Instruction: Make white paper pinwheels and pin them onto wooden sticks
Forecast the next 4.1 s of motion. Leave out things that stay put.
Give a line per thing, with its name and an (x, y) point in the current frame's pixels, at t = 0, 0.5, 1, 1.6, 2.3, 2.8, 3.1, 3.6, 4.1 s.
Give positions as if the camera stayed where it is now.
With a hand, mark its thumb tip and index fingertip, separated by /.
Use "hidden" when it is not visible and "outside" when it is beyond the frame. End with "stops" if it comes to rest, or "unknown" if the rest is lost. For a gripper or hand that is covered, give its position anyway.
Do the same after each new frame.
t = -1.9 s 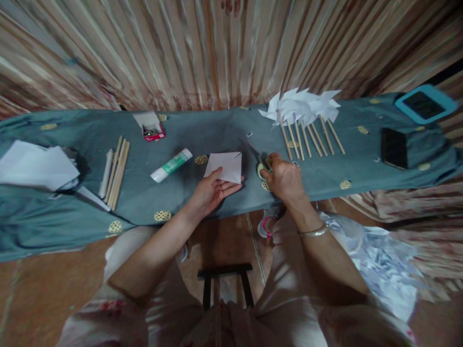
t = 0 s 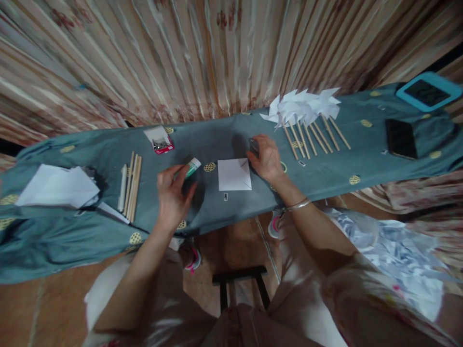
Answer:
green and white glue stick: (188, 171) (186, 173) (212, 165) (230, 157) (247, 146) (245, 149) (248, 150) (255, 147) (255, 155)
white glue stick cap: (172, 185) (174, 184) (205, 185) (212, 181) (189, 182) stops
left hand: (196, 184)/(193, 170) (182, 184)/(180, 178) (211, 179)/(213, 180) (217, 177)/(218, 177) (211, 203)/(222, 197) unknown
right hand: (249, 153)/(250, 139) (246, 151)/(245, 137) (216, 172)/(211, 168) (225, 158)/(225, 163) (242, 144)/(243, 151) (240, 145)/(241, 154) (243, 146)/(242, 155) (250, 144)/(248, 151) (246, 157)/(249, 164)

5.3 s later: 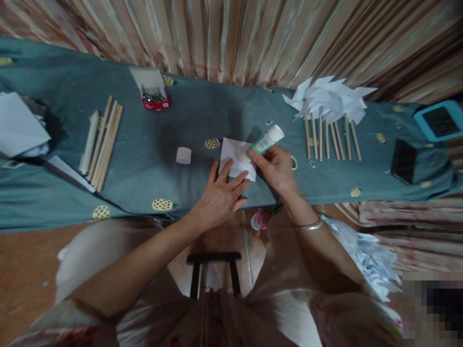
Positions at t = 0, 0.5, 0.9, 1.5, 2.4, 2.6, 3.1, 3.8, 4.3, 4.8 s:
green and white glue stick: (263, 143) (262, 142) (258, 142) (253, 141) (247, 145) (250, 146) (255, 143) (255, 139) (249, 139) (250, 142)
right hand: (246, 152)/(254, 158) (245, 152)/(254, 158) (243, 150)/(252, 157) (237, 152)/(247, 159) (236, 159)/(243, 159) (238, 159)/(244, 159) (240, 156)/(249, 160) (239, 150)/(249, 156) (236, 150)/(243, 154) (237, 156)/(245, 159)

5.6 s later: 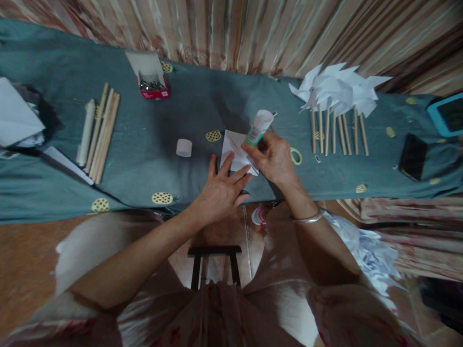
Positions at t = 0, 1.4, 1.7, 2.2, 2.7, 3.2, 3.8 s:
green and white glue stick: (258, 130) (255, 130) (252, 128) (282, 116) (280, 119) (258, 126) (255, 127)
white glue stick cap: (184, 147) (184, 147) (184, 147) (184, 147) (184, 146) (209, 144) (209, 135)
left hand: (248, 195)/(251, 179) (248, 195)/(252, 179) (248, 195)/(252, 179) (247, 194)/(252, 177) (193, 150)/(181, 131) (212, 153)/(211, 137) (215, 143)/(210, 124)
right hand: (241, 143)/(251, 148) (242, 145)/(251, 148) (239, 145)/(247, 145) (269, 112)/(266, 130) (278, 110)/(273, 125) (255, 124)/(253, 127) (252, 126)/(252, 130)

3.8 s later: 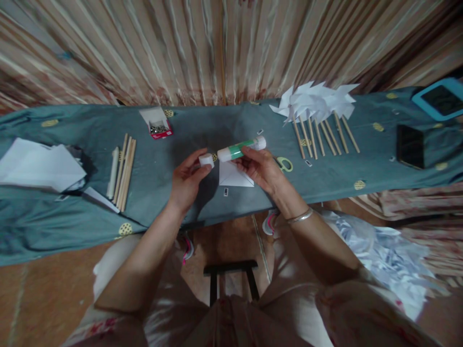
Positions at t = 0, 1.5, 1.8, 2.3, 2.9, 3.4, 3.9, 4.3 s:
green and white glue stick: (242, 148) (266, 133) (266, 132) (247, 144) (241, 145) (238, 148) (233, 149) (223, 152)
white glue stick cap: (206, 160) (222, 140) (219, 140) (214, 154) (212, 156) (214, 159) (213, 160) (203, 162)
left hand: (211, 166)/(206, 151) (227, 147)/(215, 127) (224, 146)/(220, 136) (221, 162)/(214, 150) (221, 162)/(213, 150) (218, 165)/(216, 152) (215, 164)/(215, 153) (214, 164)/(212, 153)
right hand: (239, 148)/(240, 151) (266, 130)/(267, 134) (265, 129)/(267, 134) (246, 141)/(249, 145) (240, 143)/(241, 147) (238, 144)/(238, 151) (229, 145)/(231, 153) (221, 148)/(222, 159)

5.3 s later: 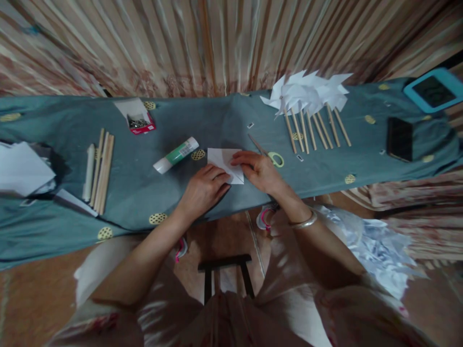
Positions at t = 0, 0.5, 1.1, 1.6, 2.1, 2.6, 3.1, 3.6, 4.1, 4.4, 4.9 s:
white paper square with slits: (225, 165) (227, 166) (229, 175) (229, 174) (229, 173) (229, 173) (230, 173) (229, 172) (224, 175) stops
left hand: (230, 186)/(232, 181) (227, 184)/(228, 183) (229, 194)/(231, 193) (229, 195)/(234, 191) (229, 194)/(235, 191) (229, 192)/(235, 192) (229, 193)/(235, 192) (230, 193)/(234, 191) (216, 184)/(220, 184) (225, 191)/(225, 188) (228, 196)/(228, 192)
right hand: (244, 167)/(229, 167) (244, 179)/(232, 172) (236, 185)/(235, 186) (237, 183)/(235, 186) (238, 185)/(235, 184) (236, 183)/(231, 180) (238, 186)/(227, 185) (242, 182)/(229, 179) (244, 175)/(234, 170) (243, 176)/(234, 174) (237, 185)/(224, 181)

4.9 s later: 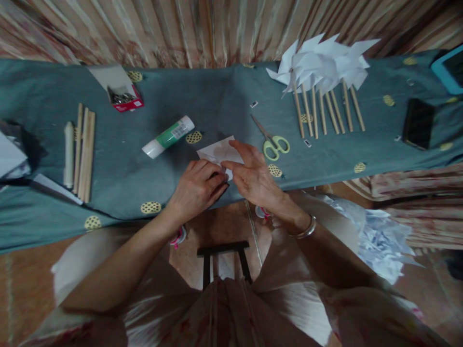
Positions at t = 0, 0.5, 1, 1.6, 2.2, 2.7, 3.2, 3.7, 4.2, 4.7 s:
right hand: (236, 173)/(222, 167) (236, 170)/(221, 164) (240, 178)/(227, 164) (235, 177)/(232, 179) (234, 171)/(232, 175) (232, 170)/(230, 174) (232, 170)/(231, 175) (231, 171)/(231, 173) stops

